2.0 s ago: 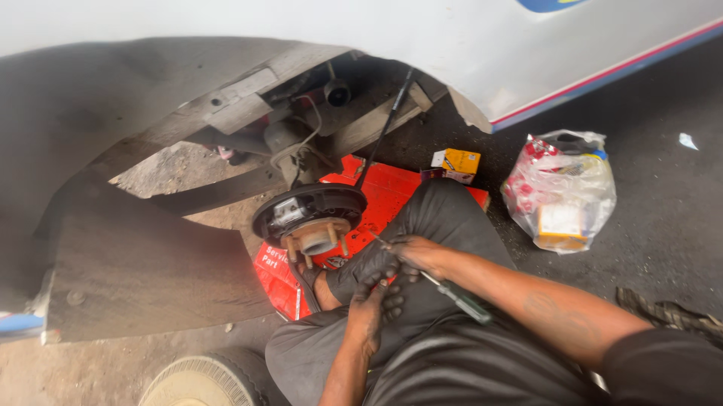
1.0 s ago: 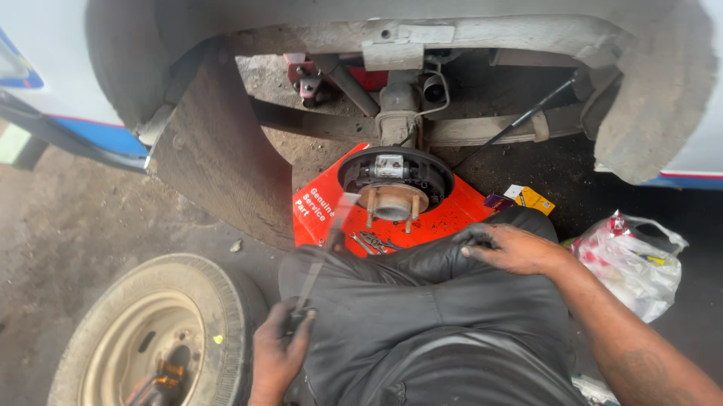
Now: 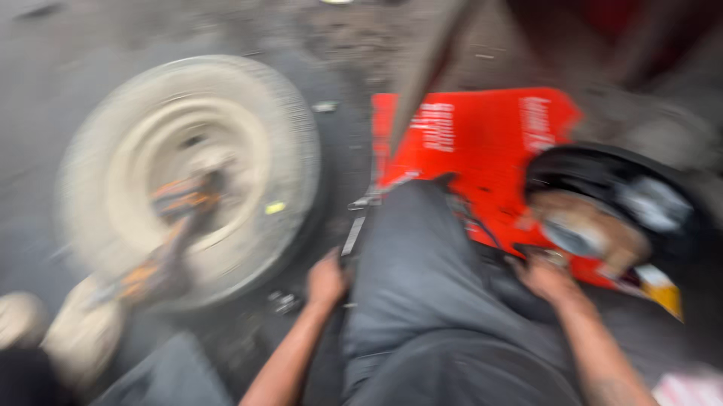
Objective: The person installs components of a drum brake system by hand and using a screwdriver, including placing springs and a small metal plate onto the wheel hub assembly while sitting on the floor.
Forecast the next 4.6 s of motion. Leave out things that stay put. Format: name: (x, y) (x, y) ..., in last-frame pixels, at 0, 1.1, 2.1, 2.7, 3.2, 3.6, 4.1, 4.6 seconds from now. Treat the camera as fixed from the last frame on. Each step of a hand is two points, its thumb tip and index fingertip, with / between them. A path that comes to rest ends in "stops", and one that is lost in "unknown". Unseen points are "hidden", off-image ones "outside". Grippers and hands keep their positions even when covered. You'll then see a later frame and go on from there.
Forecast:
green-handled screwdriver: (348, 246) hidden hidden hidden hidden hidden (346, 244) (320, 239)
white plastic carrier bag of parts: (691, 390) (680, 404) outside stops
silvery parts packet with red and blue label: hidden hidden outside outside (582, 315) (525, 305) (503, 294) (507, 284)
left hand: (348, 264)/(336, 245) (476, 277)/(471, 270) (475, 285)/(472, 278) (421, 266)/(425, 253) (548, 304)/(541, 267) (451, 270)/(449, 253) (343, 261)/(336, 255) (315, 263)/(310, 257)
right hand: (509, 259)/(521, 250) outside outside outside (628, 363)/(617, 343) (551, 309)/(543, 306) (532, 283)/(529, 283) (538, 265)/(534, 266)

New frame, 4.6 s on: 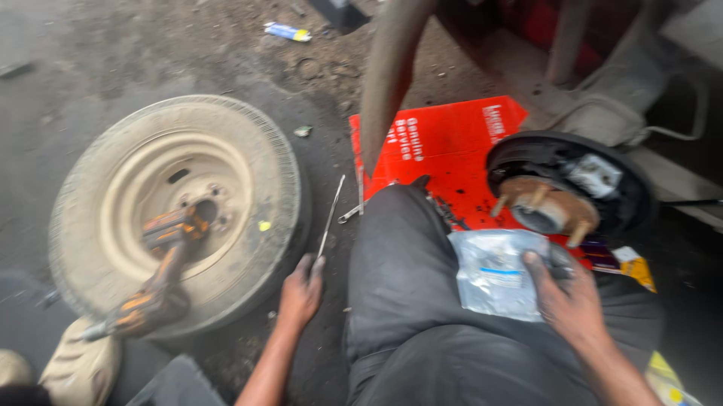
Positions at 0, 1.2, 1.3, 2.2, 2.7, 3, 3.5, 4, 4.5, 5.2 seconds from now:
green-handled screwdriver: (324, 239) hidden hidden hidden (447, 274) (397, 253) (340, 256) hidden hidden hidden
silvery parts packet with red and blue label: (500, 274) (473, 293) (477, 289) (518, 310) (486, 318) (539, 324) (569, 330) (580, 324) (601, 336) (698, 350)
left hand: (319, 261)/(315, 257) (470, 302)/(471, 301) (463, 302)/(468, 304) (518, 320)/(499, 340) (463, 280)/(458, 292) (403, 244)/(410, 246) (343, 259)/(331, 247) (571, 323)/(590, 302) (596, 348)/(599, 324) (501, 261)/(502, 258)
right hand: (529, 255)/(525, 258) (498, 308)/(490, 281) (500, 317)/(491, 289) (534, 308)/(540, 295) (510, 354)/(512, 341) (601, 318)/(587, 317) (654, 336)/(626, 318) (624, 320)/(603, 308) (644, 319)/(622, 300) outside

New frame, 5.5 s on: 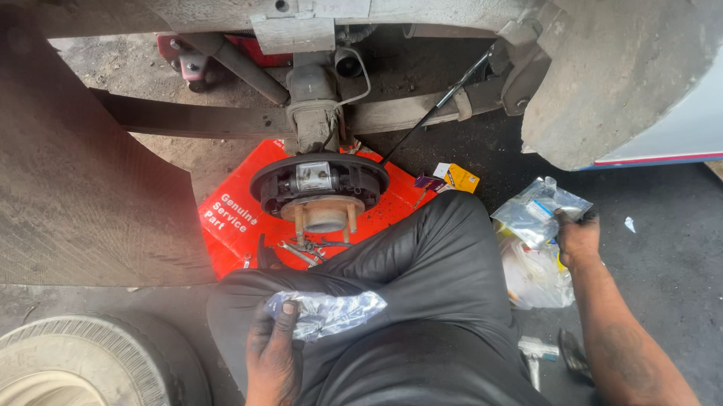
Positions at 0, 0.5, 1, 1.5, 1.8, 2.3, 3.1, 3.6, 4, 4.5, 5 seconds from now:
silvery parts packet with red and blue label: (540, 212) (503, 214) stops
small clear pouch of brake springs: (325, 312) (343, 292) (362, 287) (376, 293) (375, 288) (362, 296) (356, 302) (347, 306) (347, 317) (346, 323) (346, 317)
left hand: (289, 307)/(291, 297) (304, 289)/(314, 281) (349, 304)/(341, 277) (352, 310)/(346, 287) (331, 305)/(335, 295) (308, 296)/(318, 293) (314, 281)/(327, 282) (317, 284)/(325, 294) (316, 288)/(319, 299) (316, 283)/(325, 293) (317, 290)/(321, 297)
right hand: (557, 207)/(571, 203) (454, 231)/(451, 210) (403, 291)/(391, 269) (406, 276)/(401, 258) (406, 281)/(405, 273) (396, 297)/(389, 275) (361, 287)/(364, 281) (350, 299)/(351, 294) (356, 293)/(362, 292) (352, 286)/(356, 287) (354, 313)/(348, 306)

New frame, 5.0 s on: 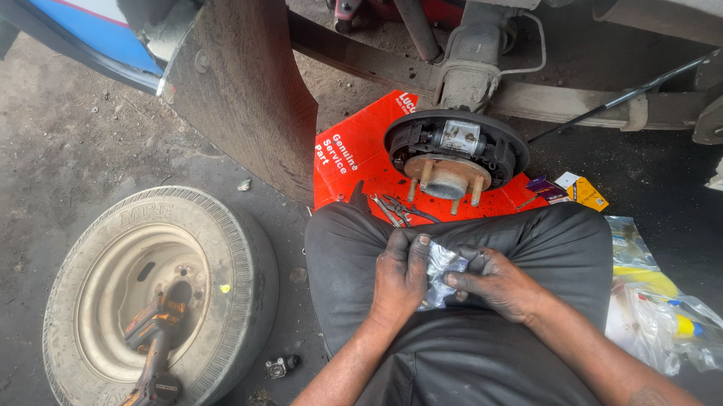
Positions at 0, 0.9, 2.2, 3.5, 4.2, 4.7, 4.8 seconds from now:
small clear pouch of brake springs: (441, 274) (453, 278) (419, 286) (408, 291) (418, 293) (417, 283) (416, 284)
left hand: (425, 238)/(424, 247) (449, 285)/(444, 265) (417, 265)/(418, 264) (397, 292)/(407, 249) (418, 297)/(418, 286) (407, 279)/(412, 270) (407, 280)/(410, 271)
right hand: (447, 274)/(441, 266) (462, 261)/(464, 255) (445, 277)/(443, 253) (424, 282)/(434, 266) (424, 278)/(425, 270) (429, 271)/(430, 258) (428, 270)/(428, 258)

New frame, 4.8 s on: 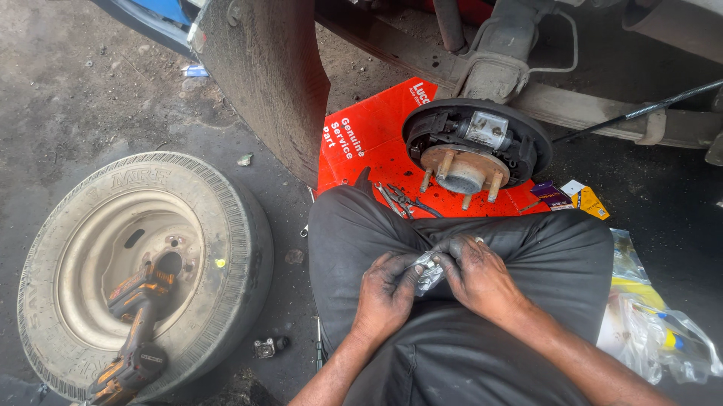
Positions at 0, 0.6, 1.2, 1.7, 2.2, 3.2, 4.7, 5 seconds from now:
small clear pouch of brake springs: (427, 273) (415, 277) (402, 279) (400, 292) (396, 295) (392, 280) (395, 286) (392, 288)
long silver brake return spring: hidden hidden hidden (409, 268) (396, 278) (365, 265) (378, 275) (377, 279)
left hand: (419, 268)/(423, 259) (406, 277)/(404, 267) (398, 270)/(389, 255) (413, 275)/(408, 259) (404, 284)/(403, 280) (341, 282)/(346, 272) (372, 282)/(371, 274) (377, 286)/(376, 277)
right hand: (439, 260)/(441, 248) (430, 273)/(427, 273) (423, 268)/(426, 263) (415, 279)/(412, 258) (418, 280)/(408, 246) (413, 258)/(404, 255) (407, 267)/(409, 263) (408, 264)/(407, 259)

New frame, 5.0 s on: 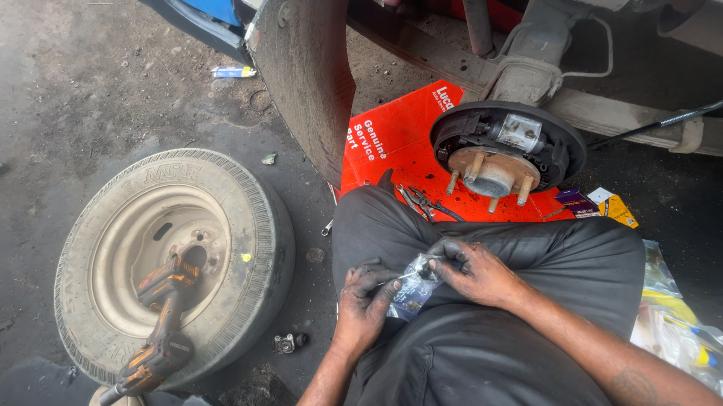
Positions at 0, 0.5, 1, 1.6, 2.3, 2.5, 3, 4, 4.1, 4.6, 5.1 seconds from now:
small clear pouch of brake springs: (415, 288) (413, 285) (416, 277) (528, 205) (506, 203) stops
long silver brake return spring: (400, 277) (403, 281) (397, 268) (429, 271) (517, 208) (505, 205) (496, 180) (503, 153) (502, 153) (510, 150) (512, 150)
left hand: (399, 285)/(399, 276) (399, 290)/(402, 279) (392, 273)/(392, 265) (417, 277)/(421, 267) (494, 212)/(513, 205) (494, 208)/(514, 201) (458, 177)/(447, 154) (473, 148)/(471, 141) (474, 146)/(470, 139) (479, 146)/(475, 142) (482, 145)/(479, 141)
right hand: (431, 264)/(430, 260) (429, 273)/(426, 261) (437, 265)/(434, 253) (564, 203)/(548, 201) (556, 233)/(532, 234) (533, 211)/(518, 216) (537, 189)/(529, 192) (542, 165)/(529, 173) (540, 166)/(531, 170) (546, 167)/(537, 167) (550, 160)/(538, 165)

